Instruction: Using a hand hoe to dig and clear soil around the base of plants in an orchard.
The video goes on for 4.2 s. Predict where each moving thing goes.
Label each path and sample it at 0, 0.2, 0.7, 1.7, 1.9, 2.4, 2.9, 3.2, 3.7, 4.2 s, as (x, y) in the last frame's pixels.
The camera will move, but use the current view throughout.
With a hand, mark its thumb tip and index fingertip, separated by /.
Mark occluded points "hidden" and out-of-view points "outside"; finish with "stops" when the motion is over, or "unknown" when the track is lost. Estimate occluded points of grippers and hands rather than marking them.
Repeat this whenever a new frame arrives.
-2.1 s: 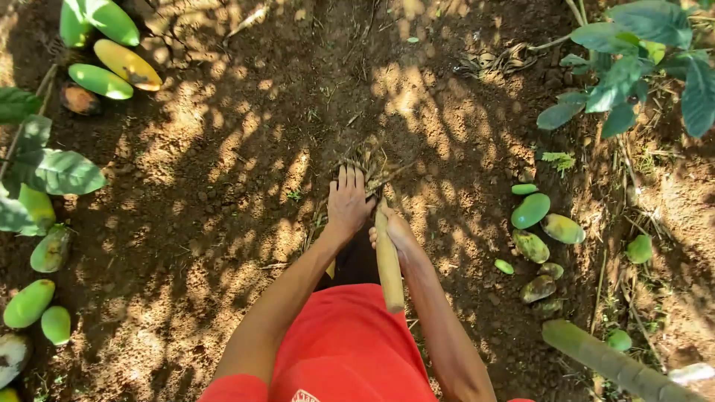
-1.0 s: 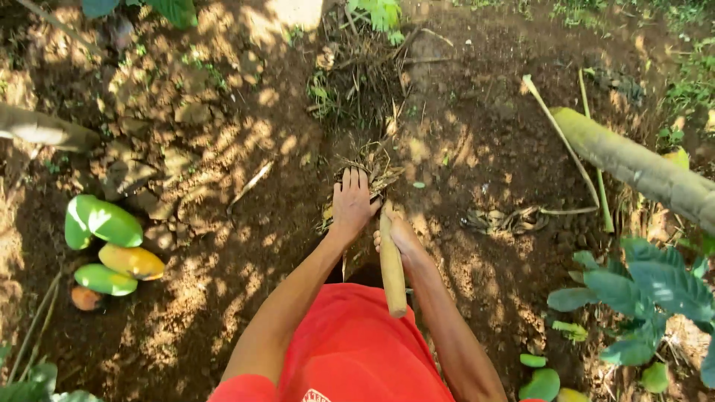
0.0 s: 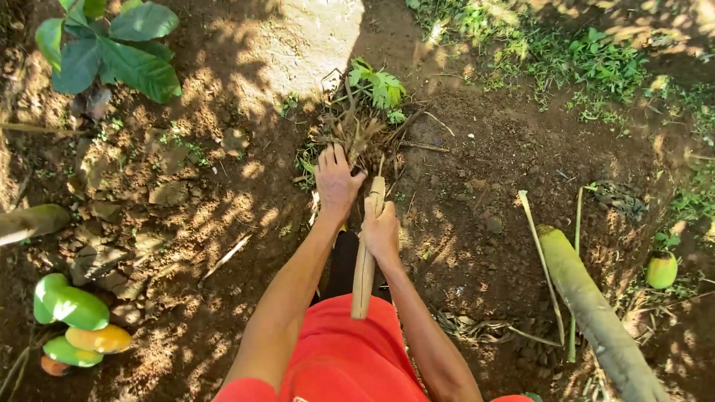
hand hoe with wooden handle: (373, 212) (386, 187) (394, 183) (398, 206) (403, 200) (402, 195) (396, 198) (403, 195) (402, 175) (406, 167)
bundle of dry leaves and twigs: (351, 136) (318, 113) (326, 123) stops
left hand: (363, 169)/(339, 143) (335, 135)/(308, 113) (387, 138)/(354, 109) (368, 153)/(372, 139) (361, 153)/(359, 130) (386, 168)/(371, 137) (368, 153)/(364, 136) (342, 141)/(332, 124) (345, 139)/(342, 119) (364, 100)/(359, 104)
right hand: (369, 200)/(373, 212) (384, 178)/(387, 187) (394, 168)/(389, 180) (393, 199)/(391, 208) (397, 192)/(397, 202) (393, 185)/(394, 194) (387, 189)/(390, 199) (393, 187)/(394, 197) (398, 169)/(395, 174) (401, 163)/(395, 166)

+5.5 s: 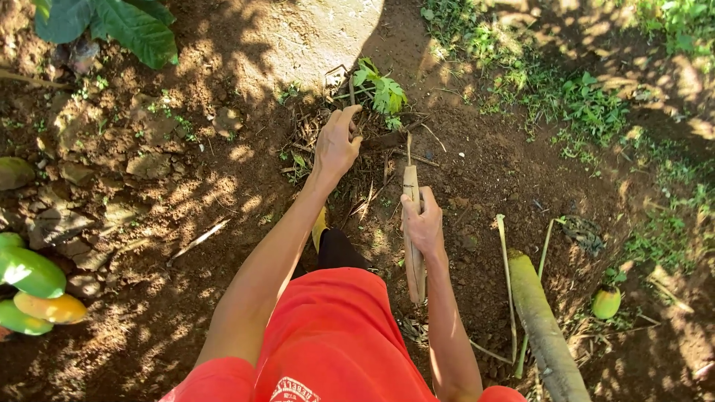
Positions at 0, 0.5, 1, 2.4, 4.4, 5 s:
hand hoe with wooden handle: (411, 199) (340, 187) (172, 345) outside outside outside
left hand: (358, 140)/(360, 109) (270, 223)/(251, 208) outside outside outside outside
right hand: (404, 197)/(406, 199) (329, 194)/(347, 188) (165, 360)/(164, 337) outside outside outside

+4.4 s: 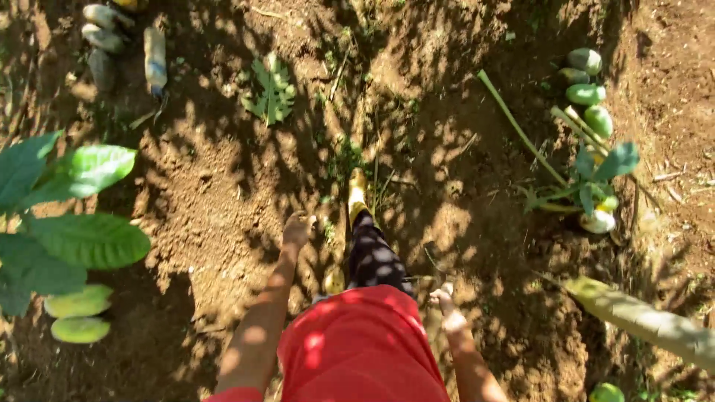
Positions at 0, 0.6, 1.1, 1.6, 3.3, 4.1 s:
hand hoe with wooden handle: (440, 285) (456, 84) outside outside outside outside
left hand: (306, 223)/(309, 216) (316, 81)/(308, 91) outside outside outside outside
right hand: (449, 315)/(443, 315) (456, 80)/(456, 86) outside outside outside outside

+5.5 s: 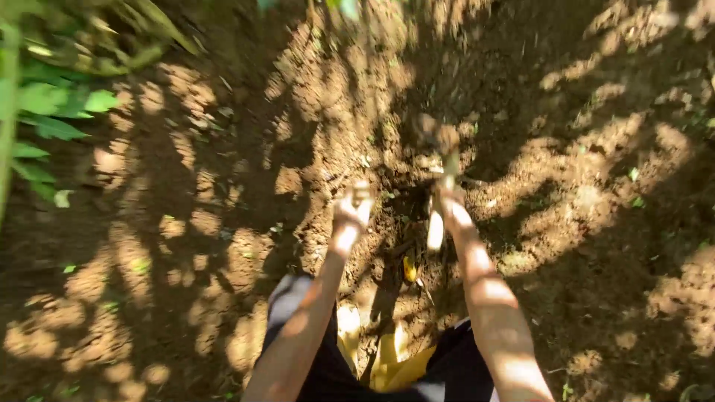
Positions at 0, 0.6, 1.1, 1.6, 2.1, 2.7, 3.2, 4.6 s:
hand hoe with wooden handle: (446, 181) (417, 202) (401, 177) (480, 180) (475, 163) (475, 169) (453, 226) (449, 203)
left hand: (378, 207)/(366, 184) (403, 180)/(402, 168) (356, 168)/(358, 159) (407, 156)/(408, 153) (428, 185)/(428, 179) (438, 196)/(433, 193) (418, 185)/(409, 174) (391, 204)/(388, 197)
right hand: (439, 186)/(438, 190) (414, 193)/(412, 206) (393, 185)/(395, 188) (468, 197)/(476, 190) (465, 165)/(469, 175) (459, 168)/(463, 177) (446, 239)/(453, 240) (430, 206)/(434, 208)

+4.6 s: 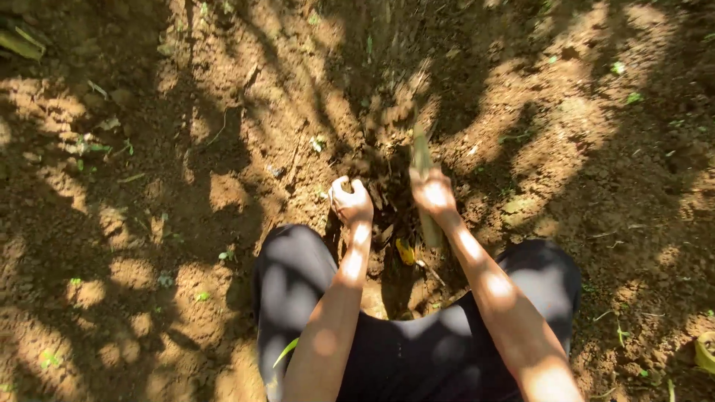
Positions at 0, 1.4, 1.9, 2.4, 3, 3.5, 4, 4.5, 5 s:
hand hoe with wooden handle: (422, 162) (387, 164) (410, 169) (438, 158) (420, 159) (441, 153) (474, 164) (457, 209) (519, 179)
clump of weeds and soil: hidden (397, 192) (397, 192) (397, 192) (397, 192) (397, 192) (397, 192) (412, 166) (416, 167)
left hand: (354, 183)/(349, 176) (281, 99)/(280, 96) (303, 172)/(304, 153) (339, 173)/(345, 160) (332, 165)/(327, 162) (374, 154)/(373, 148) (397, 181)/(389, 178) (402, 180)/(398, 170) (403, 188)/(401, 177)
right hand: (402, 172)/(408, 174) (374, 171)/(363, 154) (416, 185)/(427, 183) (468, 170)/(450, 165) (455, 162)/(442, 159) (437, 168)/(427, 169) (464, 177)/(451, 181) (443, 225)/(440, 224) (505, 192)/(502, 187)

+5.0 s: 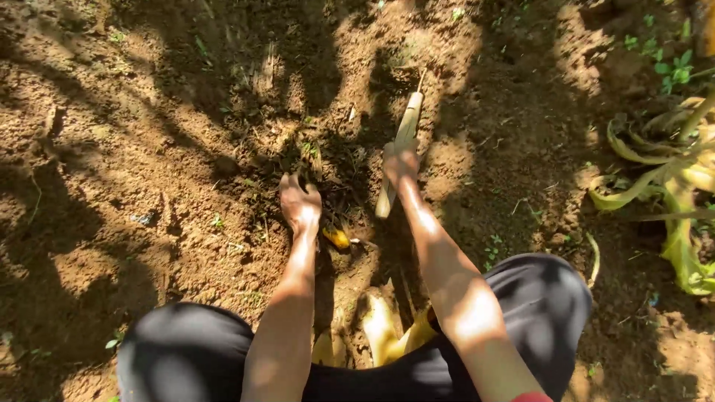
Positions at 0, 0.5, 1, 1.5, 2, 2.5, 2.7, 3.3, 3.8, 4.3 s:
hand hoe with wooden handle: (407, 128) (350, 191) (348, 185) (354, 181) (343, 211) (374, 184) (371, 195) (350, 185) (402, 190) (372, 178)
clump of weeds and soil: (304, 156) (303, 156) (298, 153) (296, 161) (289, 143) (292, 155) (296, 154) (287, 157) stops
left hand: (305, 183)/(298, 173) (307, 178)/(298, 172) (306, 176)/(302, 175) (276, 181)/(256, 174) (292, 137)/(281, 133) (313, 169)/(320, 169) (310, 165)/(316, 162) (285, 172)/(282, 162) (305, 166)/(298, 158) (290, 172)/(285, 168)
right hand: (401, 146)/(397, 142) (338, 207)/(351, 201) (342, 204)/(355, 193) (340, 198)/(345, 190) (338, 224)/(346, 220) (364, 205)/(375, 197) (369, 205)/(379, 205) (341, 198)/(354, 192) (379, 207)/(385, 197) (355, 196)/(367, 188)

